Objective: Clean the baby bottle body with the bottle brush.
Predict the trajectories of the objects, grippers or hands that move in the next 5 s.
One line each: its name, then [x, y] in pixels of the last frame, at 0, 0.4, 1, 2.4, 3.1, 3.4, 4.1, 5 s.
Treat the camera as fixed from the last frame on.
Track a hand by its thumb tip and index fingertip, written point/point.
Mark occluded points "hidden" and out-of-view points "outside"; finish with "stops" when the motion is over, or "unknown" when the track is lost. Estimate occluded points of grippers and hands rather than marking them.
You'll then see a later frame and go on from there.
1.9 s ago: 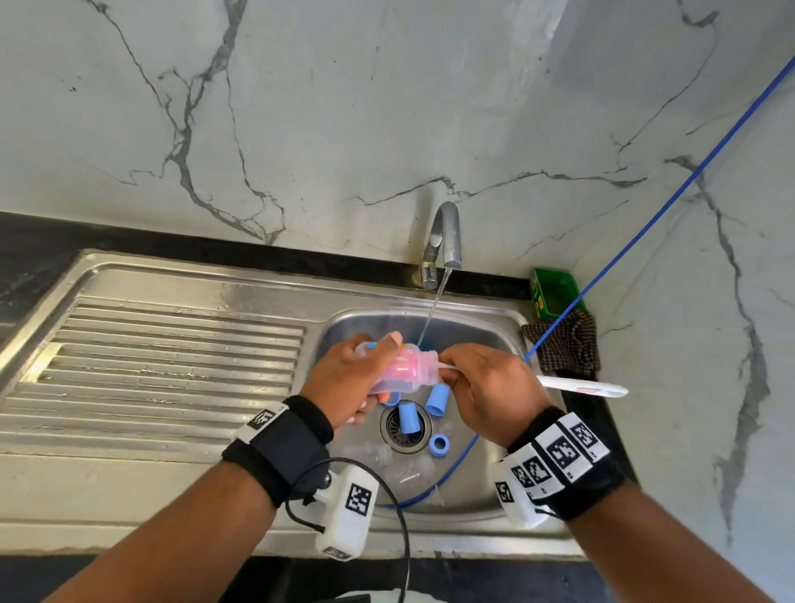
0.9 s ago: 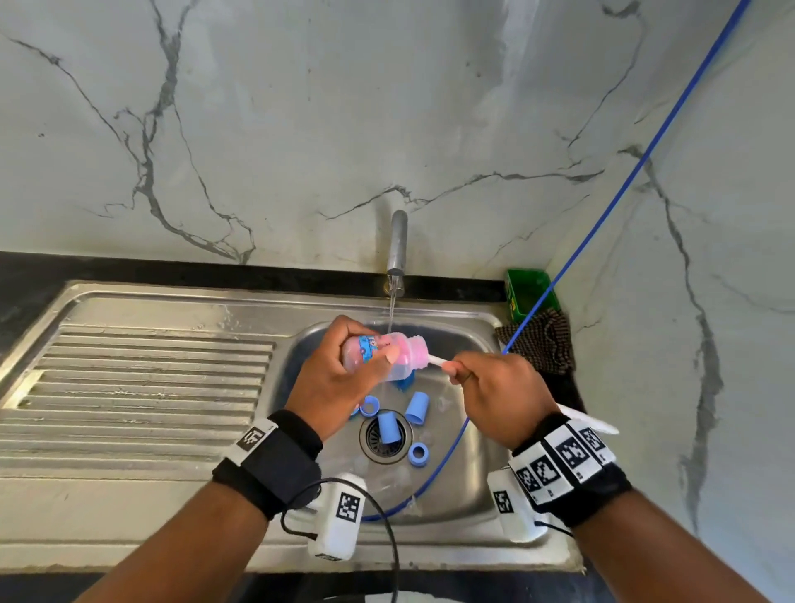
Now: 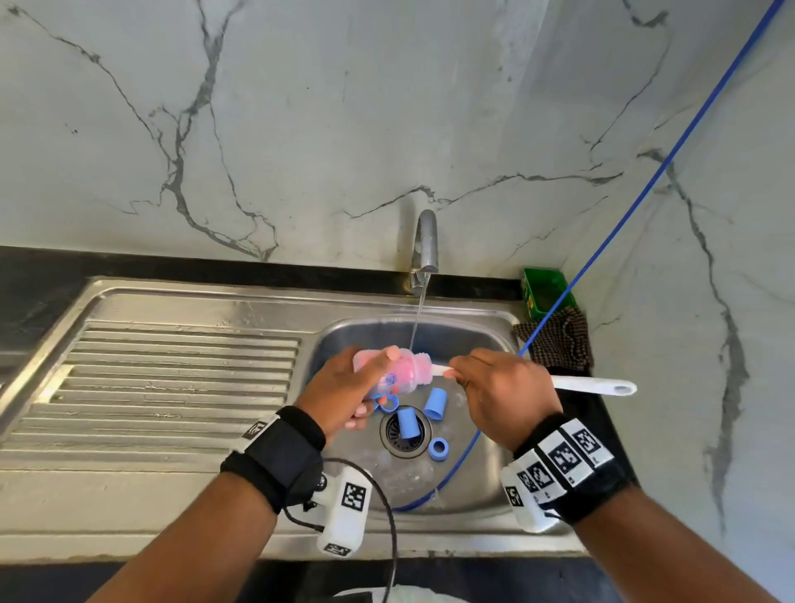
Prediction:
bottle brush with pink sponge head and white handle: [442, 370] [426, 366] [475, 356] [465, 353] [479, 343] [479, 347] [475, 345] [498, 344]
clear baby bottle with colourful print: [393, 370] [374, 360] [425, 353] [415, 344] [430, 341] [438, 344] [416, 338] [408, 341]
left hand: [395, 348]/[389, 364] [372, 368]/[367, 354] [423, 384]/[422, 333] [416, 342]/[413, 337] [414, 315]/[428, 339] [435, 380]/[437, 341] [414, 352]/[411, 316] [416, 317]/[407, 331]
right hand: [456, 367]/[459, 376] [436, 362]/[443, 377] [489, 353]/[488, 359] [477, 349]/[480, 359] [489, 343]/[496, 351] [485, 344]/[492, 353] [490, 336]/[496, 352] [502, 346]/[506, 339]

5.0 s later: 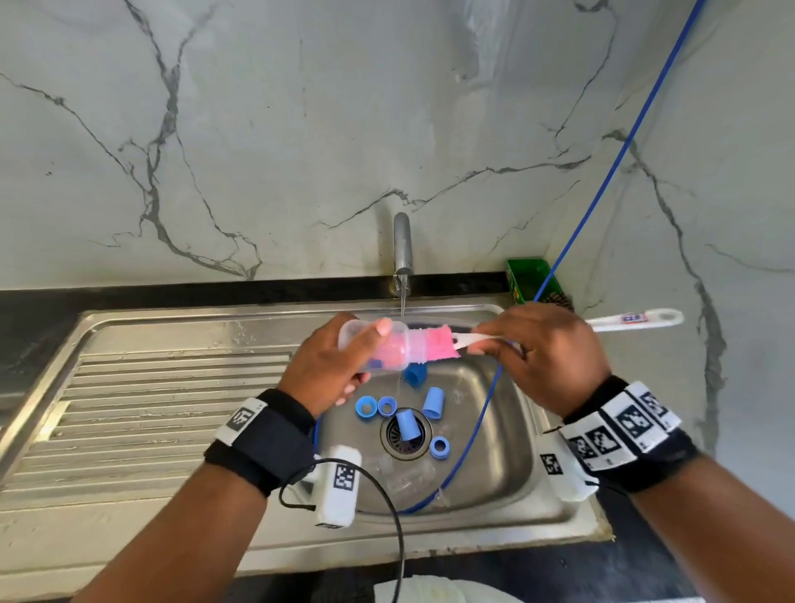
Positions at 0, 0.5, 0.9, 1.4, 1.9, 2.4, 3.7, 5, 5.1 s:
bottle brush with pink sponge head and white handle: [470, 339] [459, 341] [453, 348] [454, 334] [493, 322] [490, 335] [478, 337] [491, 332] [491, 331]
clear baby bottle with colourful print: [381, 346] [408, 347] [406, 339] [387, 322] [405, 332] [396, 317] [400, 312] [401, 324] [400, 306]
left hand: [385, 321]/[381, 336] [400, 309]/[410, 340] [412, 314]/[401, 329] [388, 308]/[383, 314] [419, 343]/[402, 319] [404, 329]/[393, 300] [413, 330]/[394, 299] [414, 336]/[400, 309] [412, 322]/[399, 296]
right hand: [472, 341]/[478, 333] [454, 339]/[459, 337] [450, 343]/[450, 348] [466, 332]/[465, 339] [500, 324]/[502, 337] [495, 337]/[497, 351] [484, 336]/[485, 349] [497, 332]/[498, 345] [497, 332]/[498, 346]

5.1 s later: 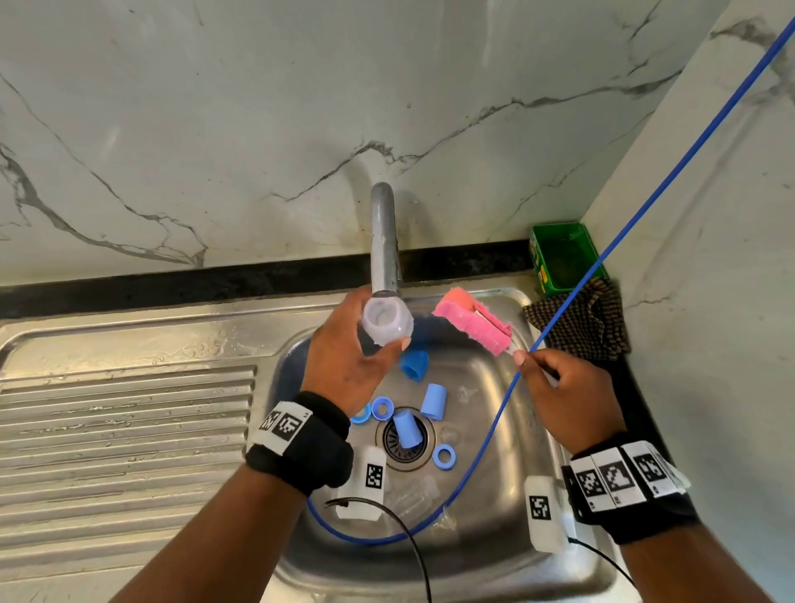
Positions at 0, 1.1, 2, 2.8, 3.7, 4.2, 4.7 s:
bottle brush with pink sponge head and white handle: [512, 349] [508, 353] [518, 350] [516, 356] [521, 353] [538, 385] [573, 405]
clear baby bottle with colourful print: [386, 321] [395, 328] [394, 329] [390, 346] [387, 322] [383, 377] [401, 395]
left hand: [403, 344]/[384, 306] [412, 348]/[391, 304] [373, 323]/[408, 333] [409, 357]/[381, 310] [404, 347]/[362, 266] [401, 381]/[390, 318] [410, 398]/[404, 337]
right hand: [521, 353]/[521, 368] [515, 357]/[518, 374] [527, 354]/[528, 372] [523, 360]/[523, 374] [531, 359]/[531, 376] [549, 393]/[552, 411] [587, 414]/[588, 434]

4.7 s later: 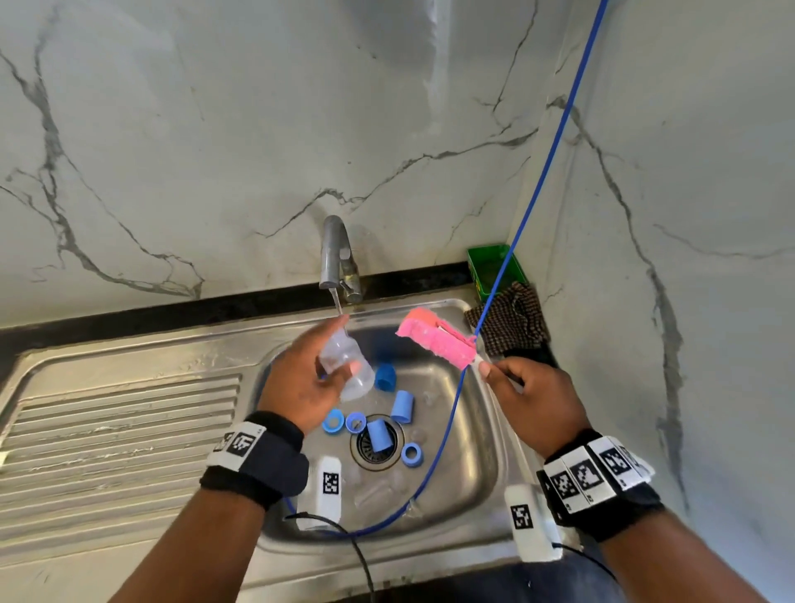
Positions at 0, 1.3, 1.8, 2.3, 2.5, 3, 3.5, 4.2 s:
bottle brush with pink sponge head and white handle: [477, 362] [482, 373] [481, 375] [486, 371] [486, 374] [469, 381] [282, 436] [177, 473]
clear baby bottle with colourful print: [347, 364] [368, 348] [345, 335] [352, 320] [356, 326] [351, 386] [135, 509] outside
left hand: [354, 367]/[348, 320] [365, 355]/[366, 299] [328, 337]/[358, 339] [338, 323]/[371, 333] [342, 325]/[375, 338] [334, 364]/[363, 379] [145, 491]/[144, 491] outside
right hand: [485, 365]/[491, 384] [491, 377]/[496, 396] [489, 379]/[495, 398] [495, 376]/[498, 392] [494, 378]/[498, 397] [474, 386]/[485, 408] [288, 440]/[300, 465] [178, 476]/[198, 495]

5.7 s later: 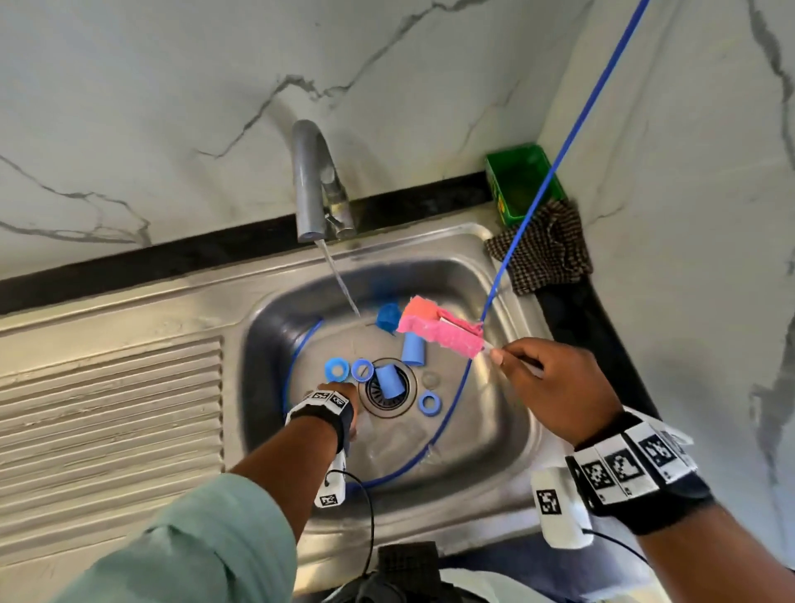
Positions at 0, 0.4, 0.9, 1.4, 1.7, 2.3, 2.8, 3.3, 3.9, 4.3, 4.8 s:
bottle brush with pink sponge head and white handle: [486, 348] [472, 323] [475, 322] [465, 354] [418, 383] [362, 432] [379, 434] [359, 403] [349, 407] [370, 359] [356, 400]
clear baby bottle: hidden [356, 409] [351, 294] [333, 309] [321, 350] [337, 387] [338, 393] [330, 383] [338, 360] [331, 367] [325, 372]
left hand: [353, 436]/[343, 408] [375, 411]/[356, 406] [338, 280]/[366, 291] [309, 312]/[343, 326] [302, 346]/[344, 352] [304, 378]/[358, 388] [302, 371]/[366, 386] [297, 361]/[358, 369] [305, 346]/[348, 354] [308, 349]/[352, 349] [294, 351]/[332, 349]
right hand: [496, 352]/[501, 362] [480, 325]/[483, 337] [484, 327]/[488, 341] [470, 368]/[472, 373] [422, 394]/[411, 349] [399, 434]/[332, 399] [396, 438]/[350, 394] [373, 408]/[330, 365] [368, 411]/[313, 382] [386, 365]/[348, 326] [375, 400]/[326, 369]

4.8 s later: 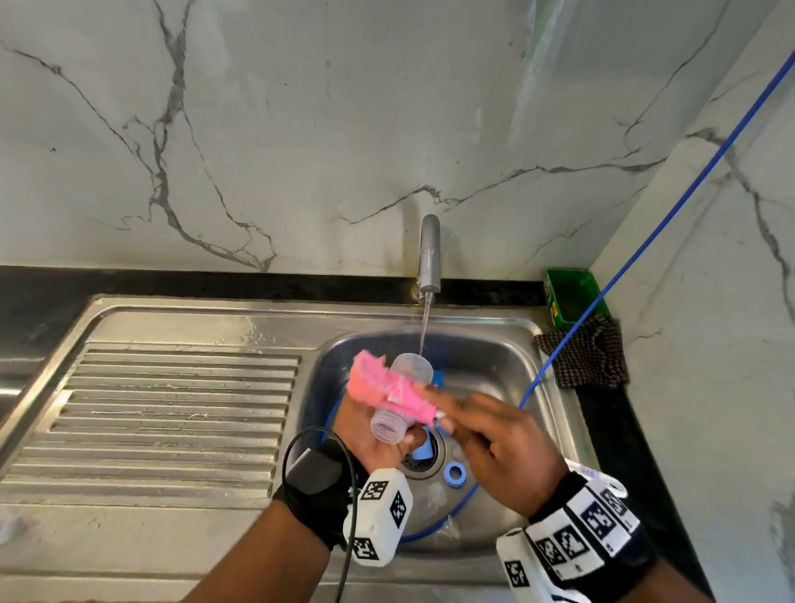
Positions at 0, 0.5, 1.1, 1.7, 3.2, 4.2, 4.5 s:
bottle brush with pink sponge head and white handle: [440, 415] [428, 424] [448, 397] [461, 386] [428, 421] [445, 403] [428, 429]
left hand: [386, 372]/[417, 378] [382, 366]/[420, 383] [391, 370]/[427, 382] [390, 373]/[425, 382] [378, 369]/[417, 382] [384, 369]/[421, 384] [359, 371]/[415, 389]
right hand: [450, 423]/[427, 382] [441, 434]/[413, 393] [458, 405]/[436, 362] [468, 397]/[452, 353] [437, 428]/[416, 386] [451, 417]/[433, 373] [437, 437]/[416, 395]

